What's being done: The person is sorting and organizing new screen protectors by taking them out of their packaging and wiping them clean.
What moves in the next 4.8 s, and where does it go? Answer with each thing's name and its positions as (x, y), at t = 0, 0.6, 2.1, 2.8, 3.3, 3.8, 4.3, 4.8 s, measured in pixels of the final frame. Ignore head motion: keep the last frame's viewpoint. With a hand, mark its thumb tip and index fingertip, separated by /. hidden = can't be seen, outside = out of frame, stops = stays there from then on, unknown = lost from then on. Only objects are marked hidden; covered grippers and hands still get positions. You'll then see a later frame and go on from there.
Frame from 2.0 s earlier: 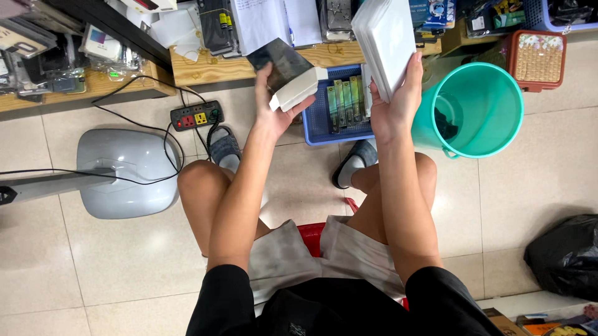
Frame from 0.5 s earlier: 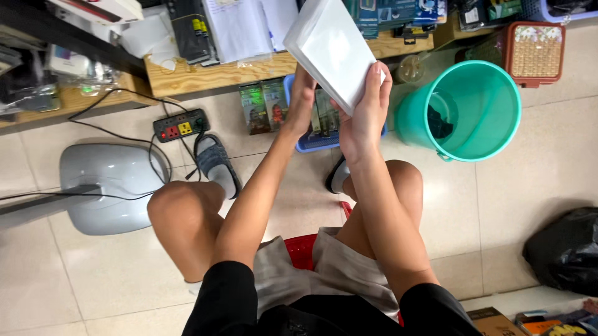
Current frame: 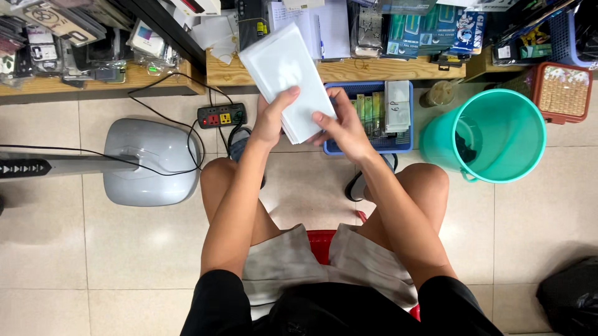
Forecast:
stack of white screen protector sleeves: (287, 84) (318, 72) (318, 68) (307, 64) (313, 76) (294, 85) (288, 82) (318, 91)
left hand: (312, 86)/(300, 71) (316, 79)/(310, 69) (315, 79)/(295, 57) (296, 70)/(280, 54) (310, 74)/(303, 64) (301, 77)/(311, 58) (300, 93)/(295, 52) (338, 129)/(316, 59)
right hand: (320, 110)/(323, 100) (325, 103)/(321, 113) (340, 92)/(337, 96) (339, 88)/(342, 83) (317, 100)/(317, 97) (316, 113)/(326, 99) (305, 132)/(324, 95) (355, 84)/(315, 87)

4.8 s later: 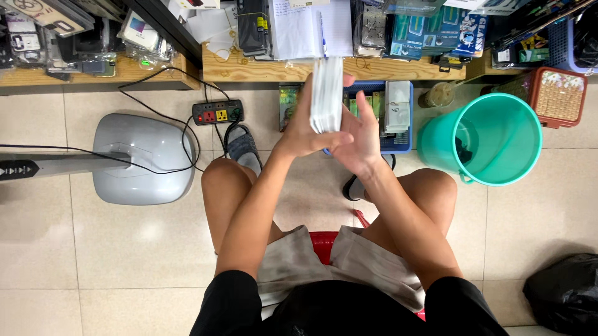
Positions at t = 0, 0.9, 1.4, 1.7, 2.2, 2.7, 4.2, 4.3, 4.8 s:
stack of white screen protector sleeves: (327, 95) (324, 83) (318, 77) (324, 74) (328, 76) (328, 75) (329, 78) (328, 77) (332, 73)
left hand: (349, 137)/(328, 64) (325, 92)/(328, 89) (328, 90)/(318, 76) (321, 87)/(315, 76) (311, 86)/(307, 76) (313, 82)/(305, 71) (312, 76)/(299, 57) (315, 75)/(301, 57) (305, 71)/(296, 55)
right hand: (365, 89)/(322, 90) (331, 118)/(326, 116) (339, 106)/(353, 87) (357, 97)/(358, 92) (347, 93)/(352, 90) (349, 88)/(355, 86) (344, 88)/(352, 90) (345, 88)/(351, 91) (351, 81)/(363, 84)

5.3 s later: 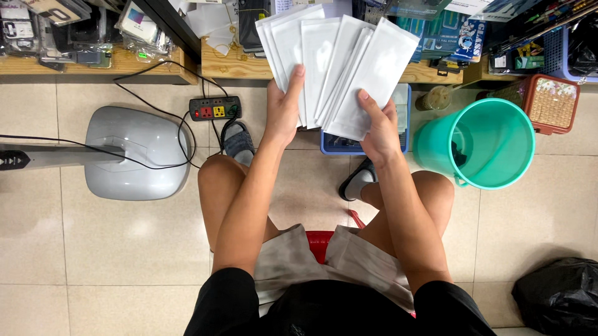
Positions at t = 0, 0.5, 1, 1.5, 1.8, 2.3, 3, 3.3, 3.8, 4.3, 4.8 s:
stack of white screen protector sleeves: (335, 71) (334, 68) (332, 68) (337, 64) (345, 81) (337, 94) (327, 93) (328, 92) (320, 108) (322, 96) (352, 112)
left hand: (297, 63)/(303, 60) (293, 65)/(292, 54) (318, 77)/(309, 69) (311, 73)/(299, 62) (333, 89)/(323, 77) (344, 94)/(333, 83) (336, 86)/(324, 82) (335, 90)/(324, 88) (324, 92)/(342, 73) (349, 123)/(313, 54) (366, 157)/(350, 76)
right hand: (359, 85)/(366, 87) (368, 90)/(374, 79) (359, 83)/(365, 85) (372, 78)/(377, 81) (355, 84)/(361, 84) (377, 80)/(364, 71) (423, 79)/(428, 64) (364, 88)/(366, 91) (326, 114)/(323, 108) (357, 85)/(313, 85) (338, 93)/(328, 82)

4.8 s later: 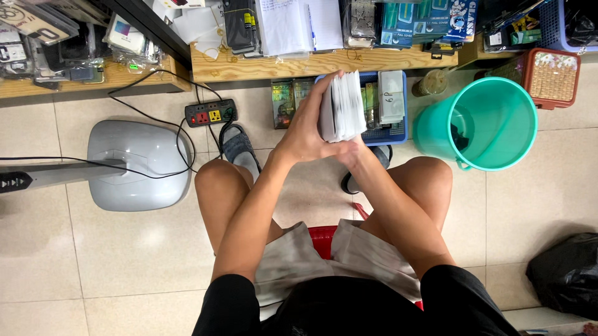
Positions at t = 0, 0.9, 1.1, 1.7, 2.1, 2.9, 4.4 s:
stack of white screen protector sleeves: (342, 106) (324, 95) (303, 95) (291, 104) (291, 107) (277, 100) (280, 101)
left hand: (358, 151)/(334, 69) (348, 128)/(310, 60) (330, 110)/(299, 59) (305, 95)/(290, 70) (292, 80)/(242, 53) (354, 146)/(350, 121) (353, 135)/(352, 118)
right hand: (327, 88)/(316, 78) (320, 98)/(300, 89) (327, 92)/(297, 98) (292, 144)/(287, 110) (286, 134)/(293, 121) (266, 120)/(291, 113) (274, 111)/(275, 95)

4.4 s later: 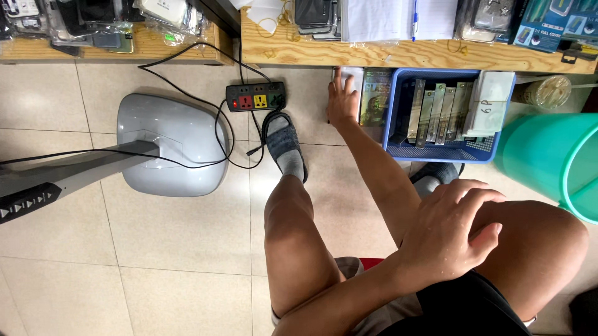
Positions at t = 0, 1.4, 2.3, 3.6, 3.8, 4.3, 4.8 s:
single white sleeve: hidden (449, 178) (437, 184) (468, 243) (440, 202) (431, 130) (443, 142)
black printed screen protector: hidden hidden hidden outside outside (496, 181) (480, 188)
left hand: (497, 225)/(499, 198) (418, 144)/(432, 124) (452, 171)/(447, 179) (483, 253)/(483, 235) (457, 206)/(421, 199) (425, 137)/(428, 146) (448, 158)/(438, 173)
right hand: (333, 102)/(337, 83) (494, 205)/(480, 192) (458, 266)/(471, 223) outside outside (543, 179)/(487, 171) (534, 187)/(466, 185)

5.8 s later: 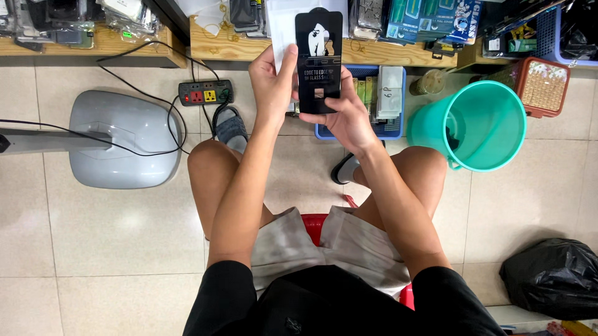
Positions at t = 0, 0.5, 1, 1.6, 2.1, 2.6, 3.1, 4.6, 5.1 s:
single white sleeve: (284, 35) (288, 36) (291, 37) (292, 38) (292, 37) (305, 45) (302, 41) (297, 44) (295, 43)
black printed screen protector: (319, 62) (323, 63) (327, 65) (327, 66) (328, 66) (334, 61) (334, 61) (329, 62) (329, 64)
left hand: (294, 46)/(288, 72) (298, 47)/(299, 64) (301, 49)/(300, 68) (303, 51)/(302, 67) (303, 50)/(302, 65) (320, 64)/(304, 77) (305, 55)/(306, 71) (304, 58)/(297, 78) (305, 58)/(300, 75)
right hand: (328, 96)/(327, 73) (348, 77)/(320, 66) (345, 78)/(313, 70) (346, 79)/(313, 71) (346, 80)/(311, 72) (350, 77)/(319, 69) (351, 76)/(318, 68) stops

